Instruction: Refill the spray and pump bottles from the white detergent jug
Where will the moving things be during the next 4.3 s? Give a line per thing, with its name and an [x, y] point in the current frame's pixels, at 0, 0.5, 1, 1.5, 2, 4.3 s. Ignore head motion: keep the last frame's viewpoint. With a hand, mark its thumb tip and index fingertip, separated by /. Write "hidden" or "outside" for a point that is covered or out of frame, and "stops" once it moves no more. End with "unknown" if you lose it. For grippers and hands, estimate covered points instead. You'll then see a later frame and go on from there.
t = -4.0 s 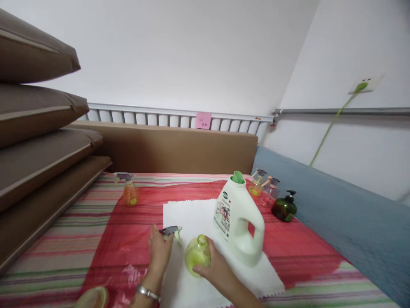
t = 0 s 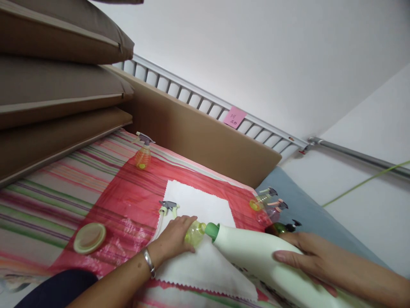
left hand: [194, 254]/[198, 219] [194, 254]/[197, 219] [194, 255]/[197, 219] [194, 255]/[197, 219] [193, 254]/[196, 217] [193, 253]/[193, 211]

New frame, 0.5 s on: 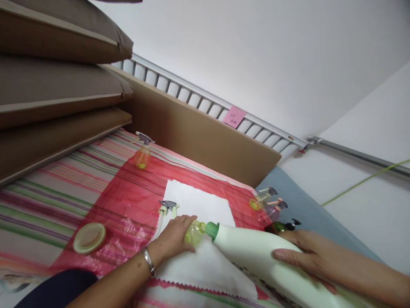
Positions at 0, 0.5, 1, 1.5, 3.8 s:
left hand: [194, 254]/[197, 219] [193, 254]/[197, 219] [194, 254]/[197, 219] [193, 254]/[196, 216] [193, 252]/[193, 211]

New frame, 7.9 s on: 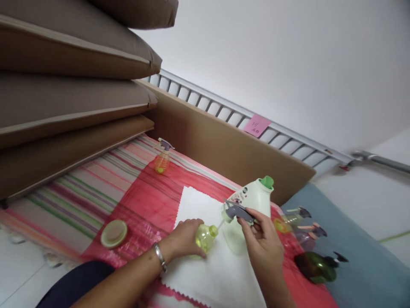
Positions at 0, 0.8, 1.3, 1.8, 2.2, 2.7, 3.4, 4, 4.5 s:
translucent yellow spray bottle: [205, 238] [204, 236] [202, 238] [203, 237] [203, 238] [202, 238] [200, 238] [207, 253] [209, 253]
grey trigger spray head: [238, 213] [225, 226] [222, 226] [219, 224] [221, 226] [218, 225] [219, 226] [226, 237] [227, 235]
left hand: [206, 260]/[205, 228] [203, 259]/[204, 227] [202, 258]/[203, 227] [202, 259]/[203, 227] [201, 259]/[202, 227] [201, 260]/[201, 228] [202, 257]/[199, 220] [210, 265]/[204, 233] [211, 265]/[206, 233]
right hand: [242, 219]/[245, 211] [230, 234]/[233, 230] [228, 233]/[226, 225] [225, 228]/[222, 220] [224, 232]/[223, 224] [223, 231]/[218, 221] [223, 233]/[218, 222] [233, 245]/[221, 228] [233, 241]/[222, 229]

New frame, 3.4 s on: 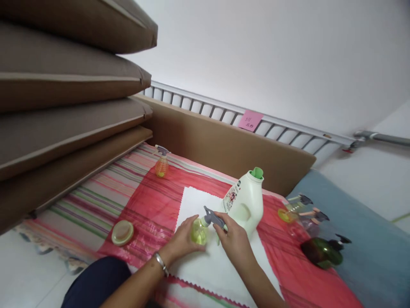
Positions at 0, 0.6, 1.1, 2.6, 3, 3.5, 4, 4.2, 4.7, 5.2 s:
translucent yellow spray bottle: [200, 232] [203, 243] [205, 241] [205, 242] [206, 242] [210, 252] [209, 255] stops
grey trigger spray head: [214, 218] [220, 227] [221, 225] [223, 227] [221, 228] [221, 228] [218, 228] stops
left hand: [203, 249]/[199, 216] [211, 256]/[204, 227] [212, 255]/[205, 226] [212, 257]/[205, 227] [215, 256]/[205, 225] [218, 238]/[215, 230] [223, 239]/[217, 225] [222, 241]/[220, 233] [224, 246]/[219, 226] [225, 242]/[221, 230]
right hand: [217, 224]/[213, 215] [226, 234]/[216, 220] [226, 230]/[216, 220] [228, 231]/[218, 223] [226, 232]/[217, 223] stops

